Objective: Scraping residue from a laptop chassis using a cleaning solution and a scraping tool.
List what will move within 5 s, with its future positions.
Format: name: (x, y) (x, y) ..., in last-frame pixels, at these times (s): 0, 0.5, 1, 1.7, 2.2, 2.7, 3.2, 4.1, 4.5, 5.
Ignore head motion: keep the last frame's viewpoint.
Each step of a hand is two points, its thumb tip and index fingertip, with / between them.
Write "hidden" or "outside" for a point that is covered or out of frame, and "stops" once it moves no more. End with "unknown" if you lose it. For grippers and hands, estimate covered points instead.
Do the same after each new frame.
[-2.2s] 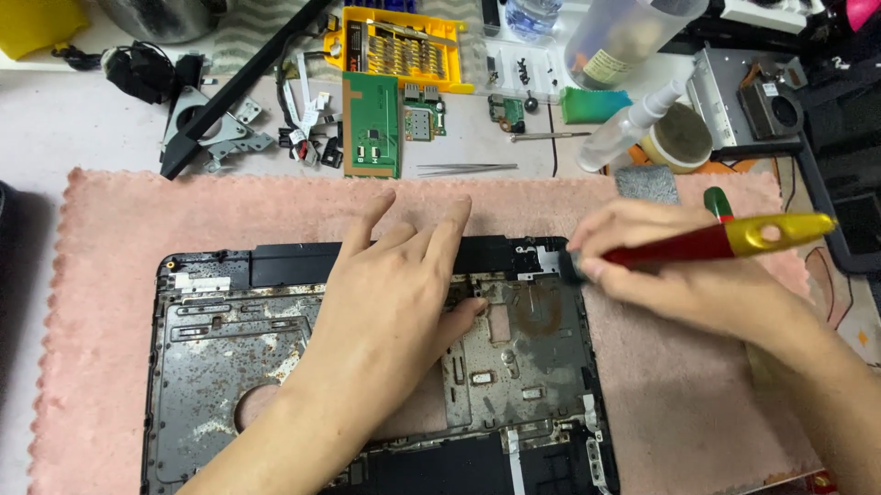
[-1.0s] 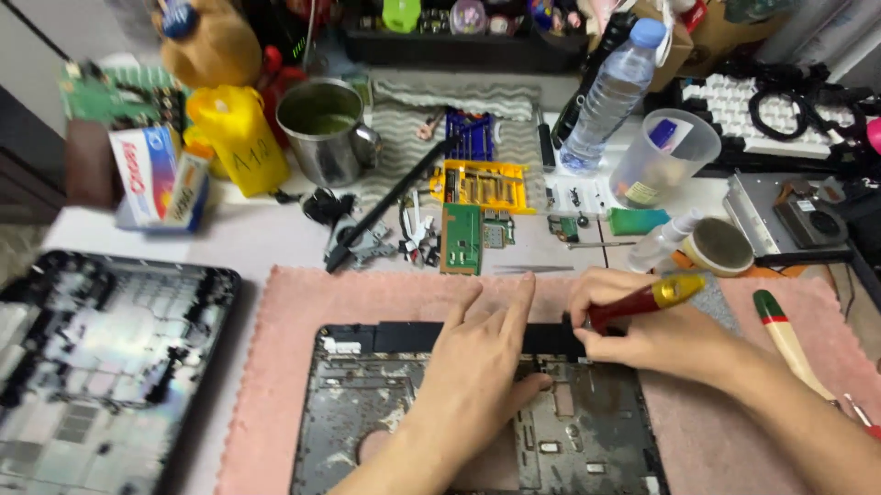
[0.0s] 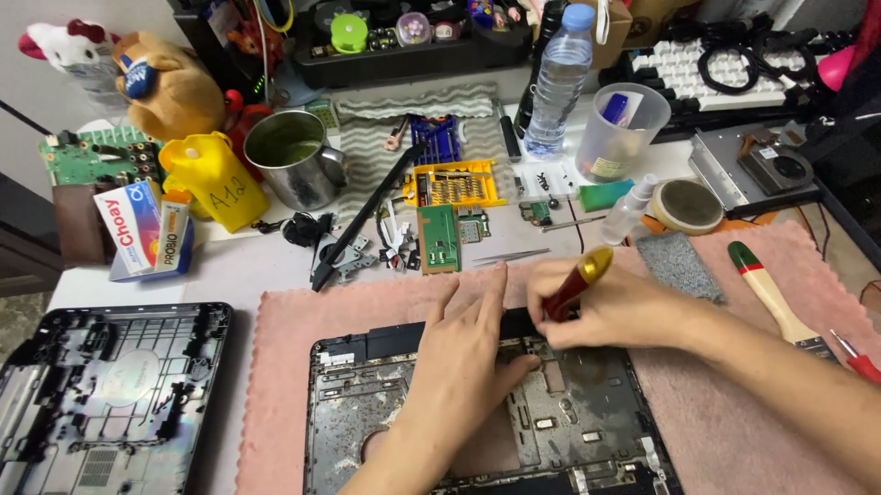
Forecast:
brush with red and yellow handle: (573, 287) (571, 290) (655, 244) (576, 285) (384, 315) (575, 281) (500, 280) (569, 282) (687, 262) (667, 278)
left hand: (537, 362)/(502, 264) (539, 361)/(499, 263) (456, 341)/(431, 274) (319, 343)/(322, 346) (319, 340)/(326, 346) (319, 343)/(325, 344) (326, 345)/(329, 337) (318, 339)/(323, 343) (347, 355)/(342, 357) (355, 373)/(354, 369)
right hand: (543, 330)/(551, 328) (545, 332)/(547, 332) (578, 301)/(568, 280) (519, 329)/(515, 329) (361, 358)/(367, 353) (521, 328)/(525, 330) (462, 330)/(463, 330) (526, 323)/(533, 331) (610, 299)/(613, 299) (619, 322)/(624, 325)

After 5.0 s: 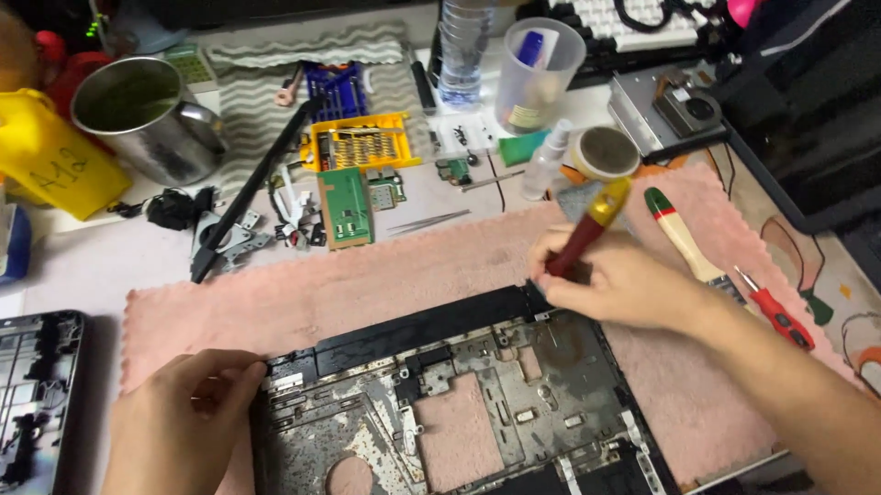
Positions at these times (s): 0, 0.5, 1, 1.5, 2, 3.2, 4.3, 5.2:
brush with red and yellow handle: (584, 235) (597, 236) (586, 247) (554, 256) (567, 242) (585, 226) (608, 252) (632, 269)
left hand: (257, 372)/(258, 368) (269, 357)/(270, 346) (489, 373)/(477, 282) (464, 375)/(479, 280) (465, 372)/(474, 283) (462, 367)/(477, 278) (463, 371)/(477, 281) (334, 421)/(297, 326)
right hand: (538, 286)/(543, 288) (551, 274)/(544, 275) (540, 270)/(553, 278) (526, 279)/(533, 286) (531, 268)/(531, 284) (543, 260)/(551, 290) (565, 276)/(563, 284) (533, 291)/(537, 292)

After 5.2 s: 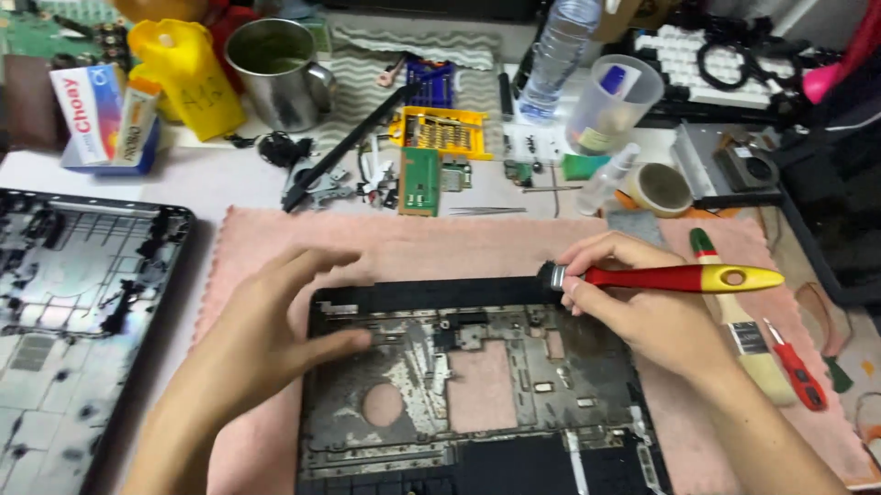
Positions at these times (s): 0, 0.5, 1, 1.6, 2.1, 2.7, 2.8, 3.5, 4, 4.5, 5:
brush with red and yellow handle: (661, 278) (405, 273) (395, 256) (387, 262) (381, 251) (380, 265) (370, 266) (357, 260) (349, 249) (328, 273) (327, 254)
left hand: (375, 345)/(362, 261) (317, 382)/(288, 276) (328, 389)/(293, 275) (331, 389)/(294, 271) (330, 388)/(294, 268) (333, 385)/(291, 271) (334, 387)/(291, 270) (336, 385)/(266, 251) (337, 388)/(269, 253) (336, 387)/(273, 252) (329, 388)/(280, 267)
right hand: (567, 280)/(570, 283) (352, 291)/(349, 293) (352, 297)/(357, 300) (353, 296)/(354, 300) (348, 295)/(355, 302) (347, 305)/(351, 308) (328, 303)/(331, 306) (305, 299)/(310, 303) (297, 296)/(303, 294) (298, 315)/(305, 313) (293, 298)/(308, 309)

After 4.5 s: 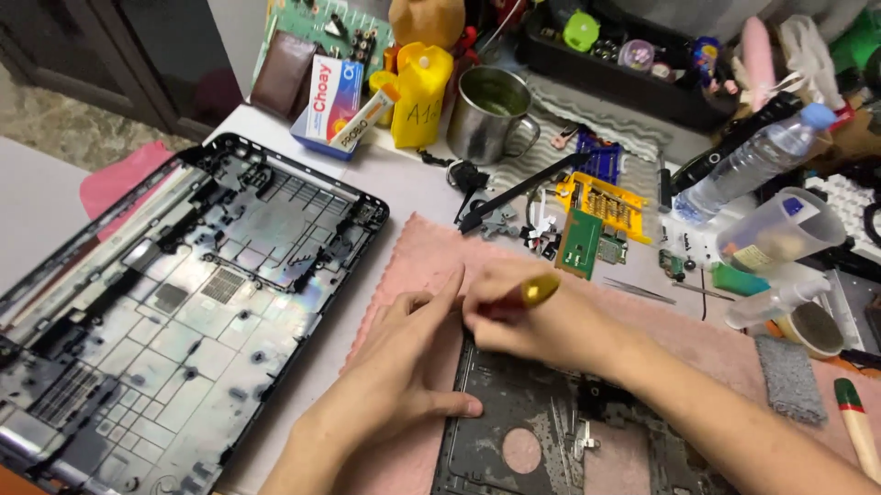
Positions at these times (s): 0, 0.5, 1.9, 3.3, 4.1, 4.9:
brush with red and yellow handle: (509, 304) (516, 286) (484, 344) (519, 295) (528, 311) (623, 345)
left hand: (481, 416)/(459, 267) (478, 414)/(466, 283) (484, 416)/(465, 341) (482, 414)/(464, 341) (484, 416)/(467, 316) (482, 414)/(469, 290)
right hand: (469, 333)/(474, 334) (473, 317)/(479, 331) (455, 333)/(484, 333) (479, 313)/(500, 315) (479, 327)/(497, 332) (587, 374)/(582, 384)

